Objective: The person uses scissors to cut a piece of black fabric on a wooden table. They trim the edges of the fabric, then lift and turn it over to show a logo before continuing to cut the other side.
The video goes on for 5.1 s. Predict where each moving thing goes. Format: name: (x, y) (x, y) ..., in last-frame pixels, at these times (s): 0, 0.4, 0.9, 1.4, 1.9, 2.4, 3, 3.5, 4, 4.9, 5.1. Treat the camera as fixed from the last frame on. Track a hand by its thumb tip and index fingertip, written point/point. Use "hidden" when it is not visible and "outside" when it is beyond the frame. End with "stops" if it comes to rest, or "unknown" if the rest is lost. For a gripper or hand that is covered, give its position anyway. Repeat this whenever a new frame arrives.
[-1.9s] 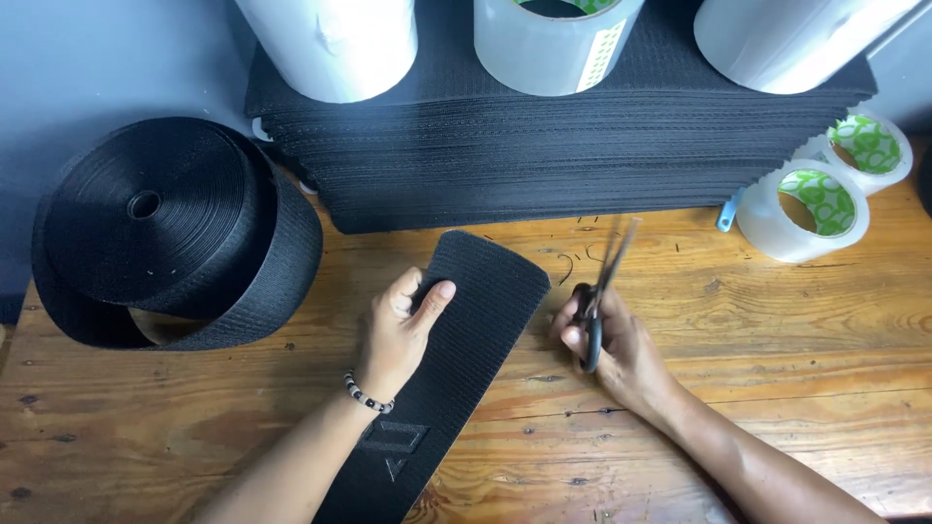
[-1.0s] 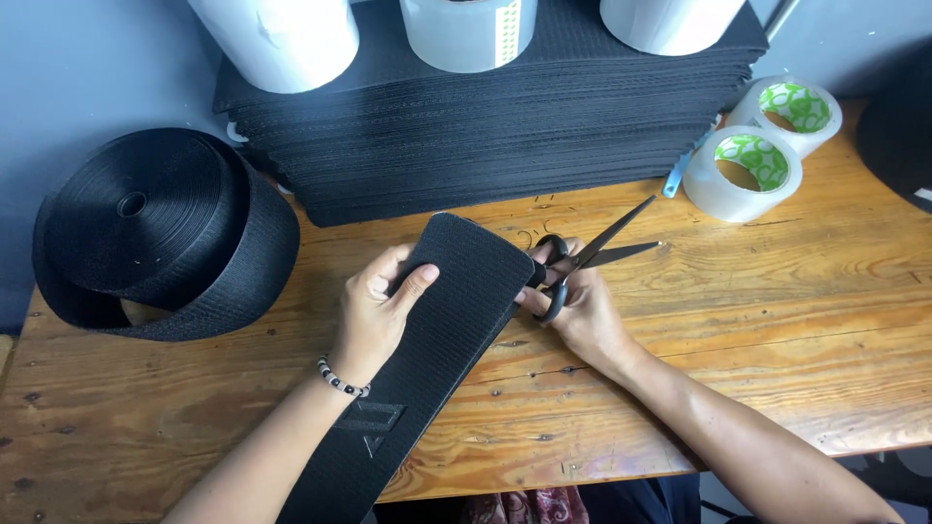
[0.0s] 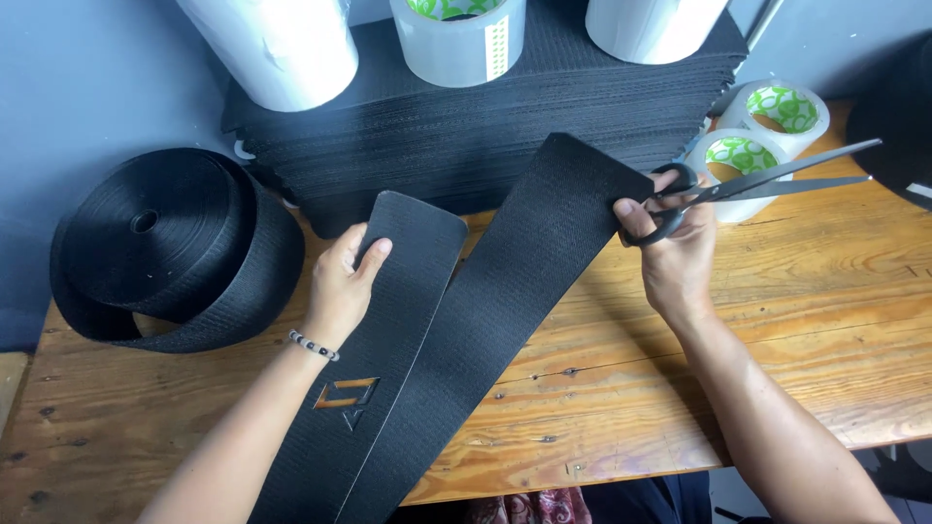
black-handled scissors: (711, 194) (767, 173) (797, 158) (798, 159) (695, 215) (669, 212) (625, 222) (610, 230) (618, 218) (630, 242) (630, 242)
black fabric strip with logo cutout: (364, 364) (316, 328) (255, 326) (266, 321) (450, 335) (466, 330) (455, 324) (450, 326) (401, 293) (543, 263) (581, 229)
plain black fabric strip: (481, 320) (538, 253) (581, 205) (584, 207) (537, 309) (528, 330) (413, 335) (408, 360) (402, 393) hidden hidden
left hand: (389, 234)/(385, 225) (286, 186)/(294, 157) (149, 165)/(162, 129) (186, 166)/(190, 152) (511, 207)/(497, 183) (521, 210)/(510, 185) (504, 224)/(487, 212) (498, 226)/(483, 228) (422, 154)/(414, 164) (627, 134)/(613, 125) (634, 107)/(617, 90)
right hand: (617, 199)/(651, 189) (682, 168)/(726, 162) (748, 143)/(788, 147) (746, 143)/(788, 145) (600, 232)/(638, 212) (585, 245)/(607, 221) (577, 257)/(591, 230) (573, 259)/(585, 235) (638, 255)/(645, 224) (558, 267)/(590, 279) (559, 262)/(566, 231)

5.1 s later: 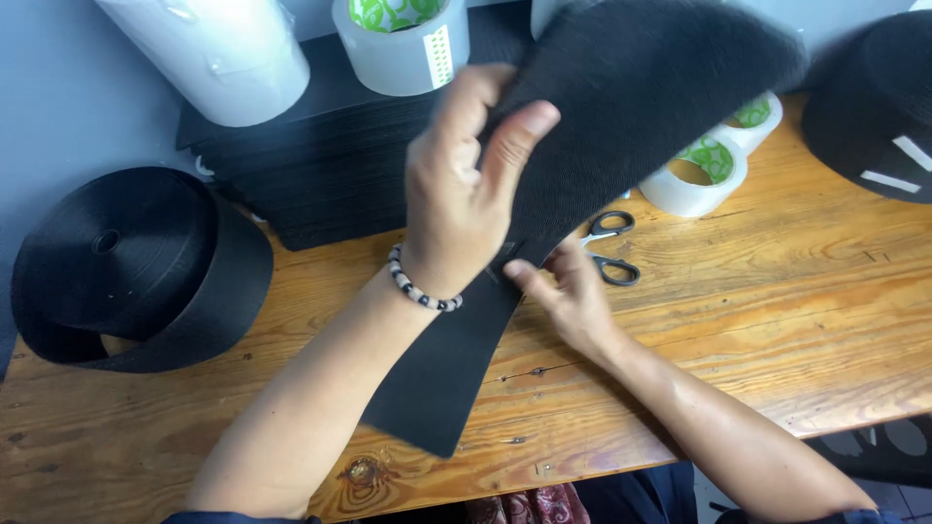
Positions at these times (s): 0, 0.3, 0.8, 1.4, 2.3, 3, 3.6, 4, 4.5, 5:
black fabric strip with logo cutout: (521, 233) (432, 189) (434, 266) (450, 299) (459, 277) (465, 269) (478, 279) stops
plain black fabric strip: hidden hidden (433, 250) (449, 288) (454, 239) hidden hidden hidden hidden hidden
left hand: (538, 114)/(526, 98) (242, 78)/(237, 66) (263, 341)/(257, 341) (294, 350)/(291, 338) (298, 328)/(248, 362) (290, 330)/(284, 296) (287, 323)/(246, 354) stops
right hand: (513, 266)/(520, 235) (498, 282)/(494, 245) (575, 235)/(578, 226) (602, 284)/(612, 260) (624, 229)/(637, 225) (655, 247)/(641, 226) (666, 265)/(646, 251) (665, 265)/(649, 258) (665, 265)/(648, 259) (666, 261)/(649, 249)

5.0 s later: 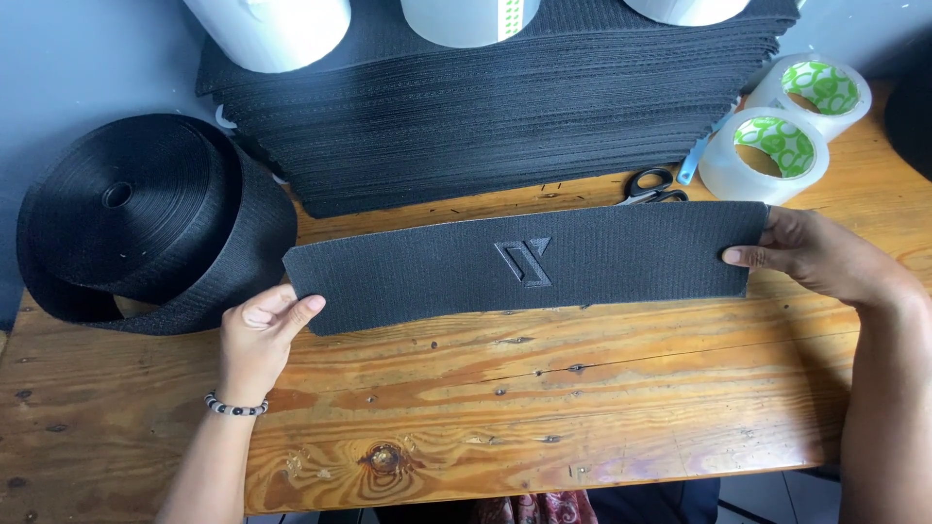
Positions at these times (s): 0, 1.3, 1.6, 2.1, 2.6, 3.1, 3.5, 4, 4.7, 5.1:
black fabric strip with logo cutout: (526, 262) (528, 262) (528, 263) (528, 264) (508, 272) (503, 272) (499, 273) stops
left hand: (318, 299)/(271, 329) (320, 302)/(275, 333) (321, 303)/(277, 334) (321, 302)/(282, 335) (293, 305)/(254, 342) (286, 305)/(267, 339) (284, 306)/(270, 332) (277, 306)/(273, 322) (274, 308)/(261, 335) (271, 316)/(264, 321)
right hand: (729, 258)/(708, 243) (732, 253)/(710, 245) (734, 255)/(714, 245) (733, 256)/(715, 251) (715, 271)/(700, 264) (709, 278)/(687, 261) (707, 278)/(686, 260) (706, 258)/(680, 247) (710, 261)/(717, 268) (717, 258)/(729, 260)

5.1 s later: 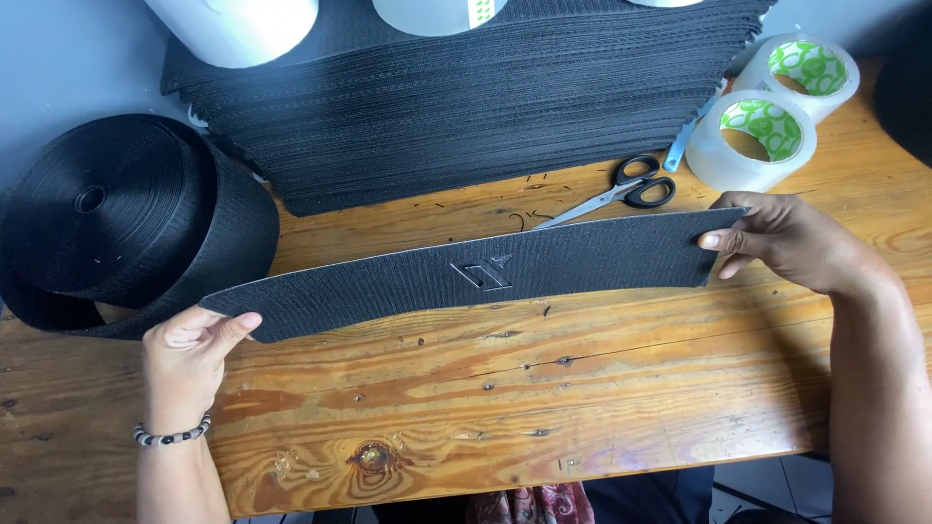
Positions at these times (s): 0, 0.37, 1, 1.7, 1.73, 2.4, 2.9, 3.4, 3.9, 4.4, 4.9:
black fabric strip with logo cutout: (479, 271) (478, 270) (472, 272) (470, 274) (470, 274) (471, 276) (458, 278) (413, 310) (420, 344) (416, 328) (402, 334)
left hand: (254, 318)/(248, 324) (253, 316)/(246, 331) (250, 315)/(242, 339) (251, 316)/(237, 345) (250, 316)/(238, 345) (251, 316)/(232, 351) (240, 315)/(227, 350) (204, 366)/(187, 359) (514, 261)/(493, 226) (518, 245)/(490, 261) (515, 243)/(484, 267)
right hand: (705, 246)/(716, 247) (701, 246)/(717, 253) (693, 253)/(712, 259) (693, 249)/(709, 268) (693, 249)/(709, 268) (694, 248)/(710, 266) (681, 254)/(704, 268) (615, 268)/(633, 276) (604, 268)/(600, 271) (597, 264)/(594, 272) (583, 278)/(608, 285)

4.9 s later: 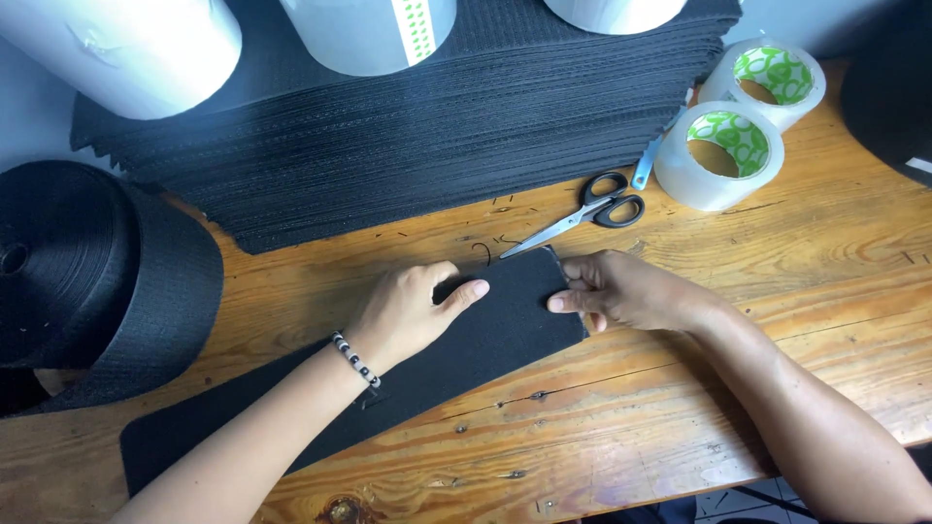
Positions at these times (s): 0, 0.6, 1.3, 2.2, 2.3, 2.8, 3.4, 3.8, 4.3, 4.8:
black fabric strip with logo cutout: (367, 381) (359, 370) (356, 367) (358, 372) (360, 371) (444, 333) (515, 307) (508, 290) (511, 281) (511, 281)
left hand: (481, 278)/(451, 302) (482, 274)/(433, 307) (477, 286)/(453, 289) (486, 289)/(445, 311) (486, 291)/(456, 298) (426, 342)/(418, 285) (322, 358)/(329, 335) (283, 341)/(284, 323) (271, 335)/(259, 323) (269, 332)/(266, 318)
right hand: (555, 307)/(581, 314) (555, 314)/(557, 322) (545, 320)/(562, 329) (540, 306)/(556, 314) (509, 297)/(535, 311) (619, 244)/(608, 257) (703, 227)/(672, 225) (710, 225)/(695, 232) (721, 224)/(761, 238) (720, 223)/(759, 235)

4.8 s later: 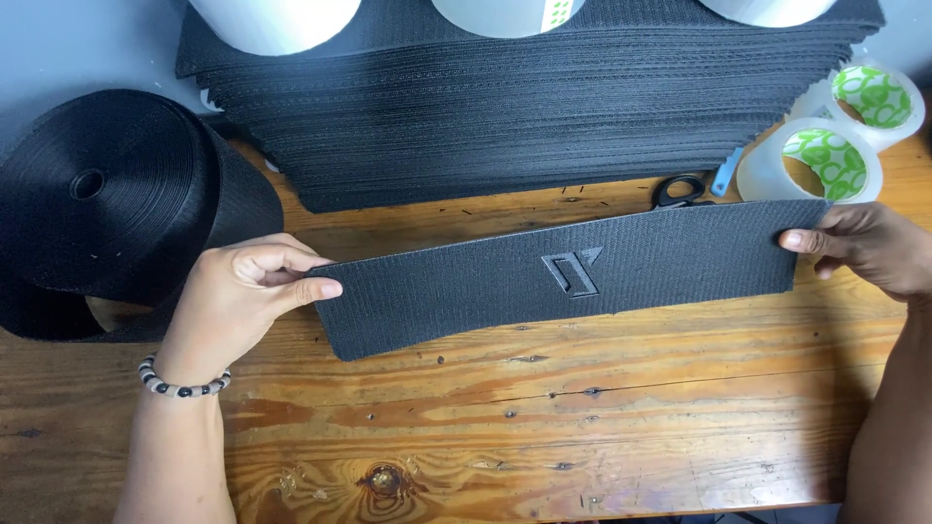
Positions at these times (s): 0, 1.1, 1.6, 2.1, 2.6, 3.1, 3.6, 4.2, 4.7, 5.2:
black-handled scissors: (671, 199) (671, 199) (671, 199) (671, 199) (671, 199) (671, 199) (671, 199) (671, 199) (655, 218) (649, 231)
black fabric strip with logo cutout: (572, 272) (569, 269) (552, 285) (461, 343) (410, 353) (409, 365) (394, 355) (390, 348) (395, 342) (383, 344)
left hand: (336, 290)/(334, 277) (333, 285)/(330, 270) (325, 311)/(320, 307) (238, 370)/(234, 366) (291, 345)/(275, 307) (545, 270)/(497, 306) (531, 275)/(483, 300) (529, 278)/(488, 291) (532, 270)/(477, 295) (513, 271)/(460, 282)
right hand: (785, 241)/(826, 258) (782, 239)/(828, 256) (767, 249)/(794, 268) (665, 296)/(722, 297) (610, 307)/(670, 306) (589, 303)/(622, 321) (574, 320)/(599, 342) (616, 269)/(611, 277) (678, 244)/(681, 211) (669, 259)/(683, 240)

